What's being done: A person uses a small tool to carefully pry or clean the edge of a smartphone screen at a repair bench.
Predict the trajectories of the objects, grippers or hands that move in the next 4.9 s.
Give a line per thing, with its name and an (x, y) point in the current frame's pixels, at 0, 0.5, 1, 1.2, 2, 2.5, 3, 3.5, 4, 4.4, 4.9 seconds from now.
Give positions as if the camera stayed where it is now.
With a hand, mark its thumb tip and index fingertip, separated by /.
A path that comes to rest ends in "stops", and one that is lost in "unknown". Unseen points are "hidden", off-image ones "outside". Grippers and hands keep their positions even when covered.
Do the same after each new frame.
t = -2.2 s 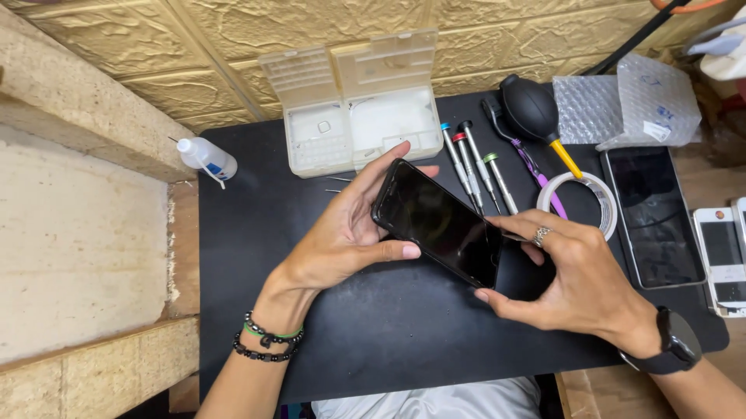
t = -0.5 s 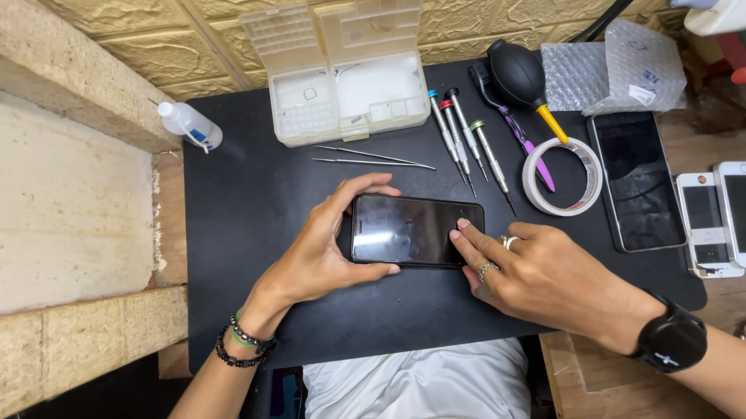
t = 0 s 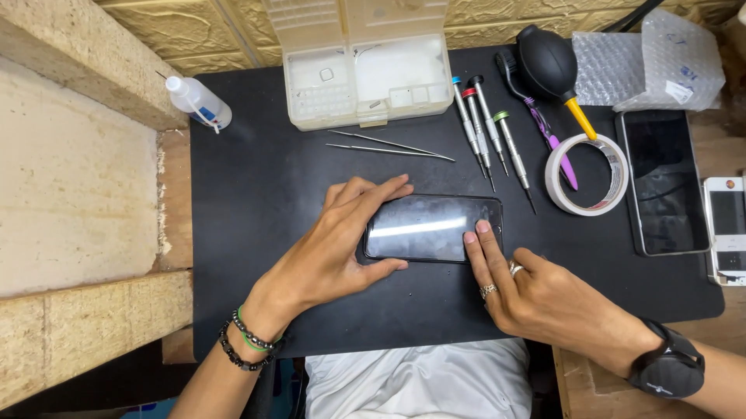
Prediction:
black smartphone with cracked screen: (432, 228) (431, 229) (428, 227) (427, 225) (427, 224) (435, 229) (477, 218) (470, 217) stops
thin flat metal pry tool: hidden hidden hidden hidden (542, 252) (531, 274) (568, 263) (561, 258) (557, 259) stops
left hand: (410, 271)/(406, 179) (383, 262)/(398, 191) (366, 263)/(394, 190) (358, 263)/(389, 190) (407, 265)/(404, 190) (449, 266)/(443, 204) (479, 253)/(486, 163) (492, 249)/(472, 165) (495, 248)/(471, 167) (494, 250)/(470, 174) (494, 248)/(473, 175)
right hand: (487, 282)/(470, 241) (466, 273)/(467, 234) (412, 263)/(422, 227) (395, 263)/(393, 221) (543, 257)/(536, 258) (516, 270)/(509, 254) (553, 247)/(560, 221) (543, 231)/(546, 215) (537, 233)/(541, 219) (542, 229)/(547, 215) (534, 230)/(538, 216)

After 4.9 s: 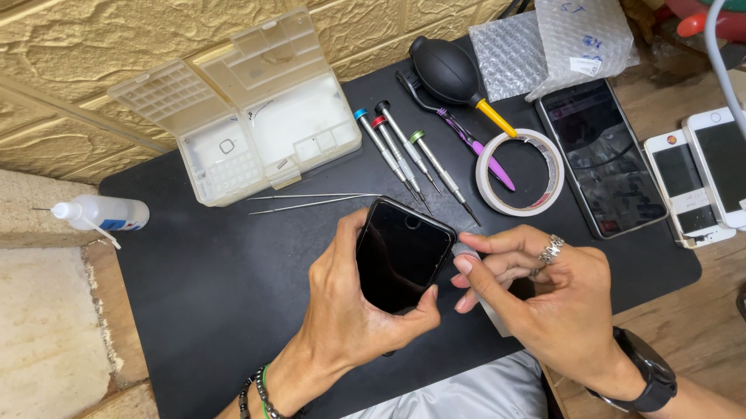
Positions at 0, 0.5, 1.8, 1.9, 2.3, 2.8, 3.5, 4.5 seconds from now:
black smartphone with cracked screen: (395, 267) (394, 265) (402, 270) (403, 269) (403, 270) (407, 273) (395, 296) (373, 301)
thin flat metal pry tool: (483, 287) (481, 283) (502, 245) (502, 246) (501, 242) (502, 252) (497, 256) (439, 291)
left hand: (429, 287)/(383, 220) (427, 279)/(378, 217) (435, 293)/(390, 223) (431, 290)/(389, 221) (428, 293)/(389, 224) (434, 291)/(393, 229) (438, 308)/(403, 267) (400, 297)/(406, 284)
right hand: (457, 264)/(460, 246) (458, 255)/(462, 252) (468, 240)/(467, 247) (466, 239)/(466, 243) (465, 240)/(461, 246) (467, 245)/(467, 251) (463, 238)/(464, 257) (457, 280)/(441, 286)

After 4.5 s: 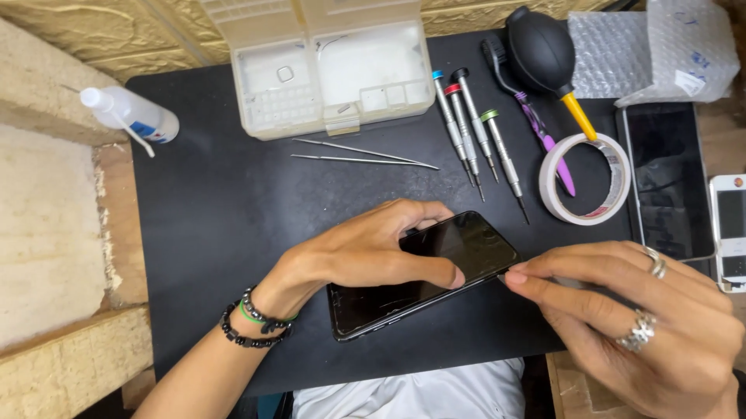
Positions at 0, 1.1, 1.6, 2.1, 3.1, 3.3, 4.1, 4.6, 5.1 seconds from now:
black smartphone with cracked screen: (422, 275) (412, 277) (416, 239) (421, 202) (428, 247) (406, 269) (397, 269) stops
thin flat metal pry tool: (513, 279) (439, 315) (501, 271) (514, 253) (506, 235) (486, 201) (479, 204) (493, 206) (492, 206)
left hand: (460, 277)/(457, 265) (446, 258)/(418, 264) (446, 214)/(410, 197) (411, 174)/(401, 146) (350, 158)/(432, 139) (366, 165)/(475, 184) (425, 194)/(464, 267) (419, 188)/(462, 265) (419, 187)/(458, 266)
right hand: (534, 273)/(519, 275) (478, 327)/(440, 313) (499, 274)/(504, 263) (466, 287)/(499, 241) (494, 236)/(480, 220) (465, 204)/(466, 185) (457, 195)/(447, 179) (468, 202)/(460, 190) (465, 200)/(457, 188)

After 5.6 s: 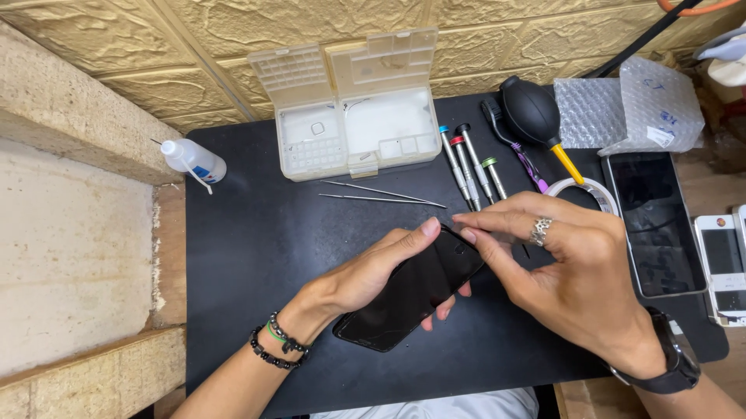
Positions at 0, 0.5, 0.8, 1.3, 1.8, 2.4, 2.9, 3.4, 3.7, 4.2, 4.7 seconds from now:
black smartphone with cracked screen: (410, 289) (409, 290) (414, 294) (414, 302) (415, 300) (415, 301) (415, 301) (416, 300) (415, 299) (416, 301) (416, 305)
thin flat metal pry tool: (492, 236) (483, 239) (488, 240) (501, 236) (498, 245) (498, 252) (501, 250) (503, 252) (503, 249) (501, 257) (513, 235)
left hand: (439, 218)/(466, 294) (438, 219)/(464, 297) (445, 231)/(473, 289) (453, 236)/(473, 304) (452, 236)/(480, 297) (451, 234)/(471, 306) (454, 239)/(479, 294) (453, 244)/(473, 306) (453, 243)/(472, 303) (460, 244)/(472, 308) (455, 247)/(501, 274)
right hand: (464, 234)/(459, 220) (465, 228)/(461, 227) (470, 232)/(465, 232) (470, 236)/(455, 236) (486, 233)/(468, 230) (480, 240)/(465, 240) (478, 240)/(469, 237) (485, 236)/(469, 236) (487, 232)/(471, 234) (487, 239)/(469, 239) (479, 242)/(459, 236)

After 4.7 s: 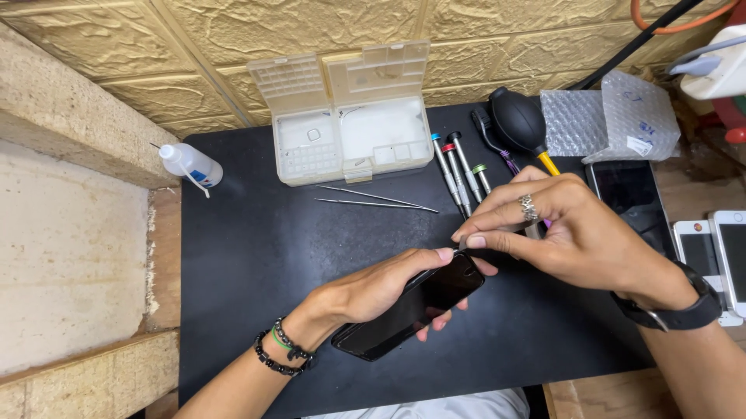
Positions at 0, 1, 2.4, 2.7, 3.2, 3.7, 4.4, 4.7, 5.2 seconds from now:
thin flat metal pry tool: (504, 236) (493, 253) (498, 247) (497, 251) (495, 254) (495, 254) (493, 252) (491, 255) (499, 239)
left hand: (448, 248)/(492, 274) (450, 247)/(489, 276) (448, 244)/(485, 283) (452, 244)/(482, 289) (453, 245)/(478, 292) (451, 246)/(485, 285) (447, 236)/(449, 310) (445, 244)/(454, 309) (453, 247)/(487, 283)
right hand: (472, 242)/(452, 237) (482, 241)/(458, 238) (483, 240)/(469, 233) (480, 245)/(466, 234) (478, 248)/(466, 237) (478, 246)/(463, 236) (474, 246)/(458, 239) (477, 248)/(462, 243) (469, 245)/(454, 242)

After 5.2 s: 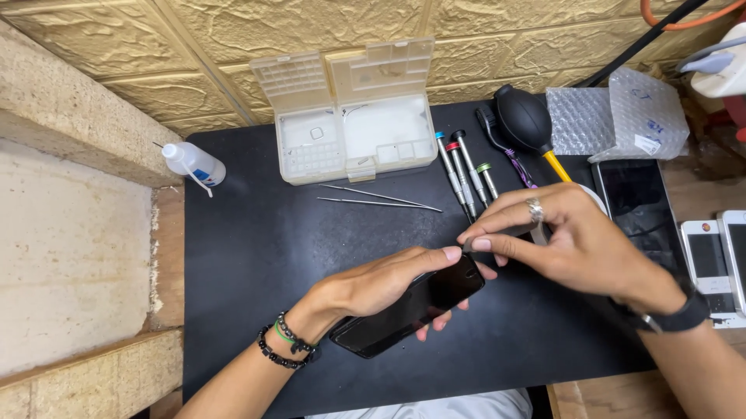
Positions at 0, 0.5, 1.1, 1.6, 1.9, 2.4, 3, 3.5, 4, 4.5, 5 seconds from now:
thin flat metal pry tool: (505, 240) (498, 258) (506, 251) (511, 263) (512, 268) (512, 263) (520, 271) (514, 248) (518, 255) (513, 244) (521, 264)
left hand: (458, 248)/(491, 284) (458, 246)/(459, 312) (457, 246)/(486, 293) (457, 244)/(465, 310) (456, 244)/(465, 308) (458, 245)/(466, 309) (460, 243)/(463, 310) (467, 250)/(496, 292) (463, 251)/(479, 312) (466, 249)/(496, 298) (462, 250)/(469, 319)
right hand: (474, 246)/(459, 243) (477, 251)/(467, 244) (481, 248)/(471, 239) (482, 251)/(479, 243) (484, 252)/(482, 246) (482, 251)/(482, 243) (482, 257)/(477, 247) (485, 254)/(469, 246) (489, 256)/(474, 245) (482, 254)/(469, 244) (489, 259)/(483, 247)

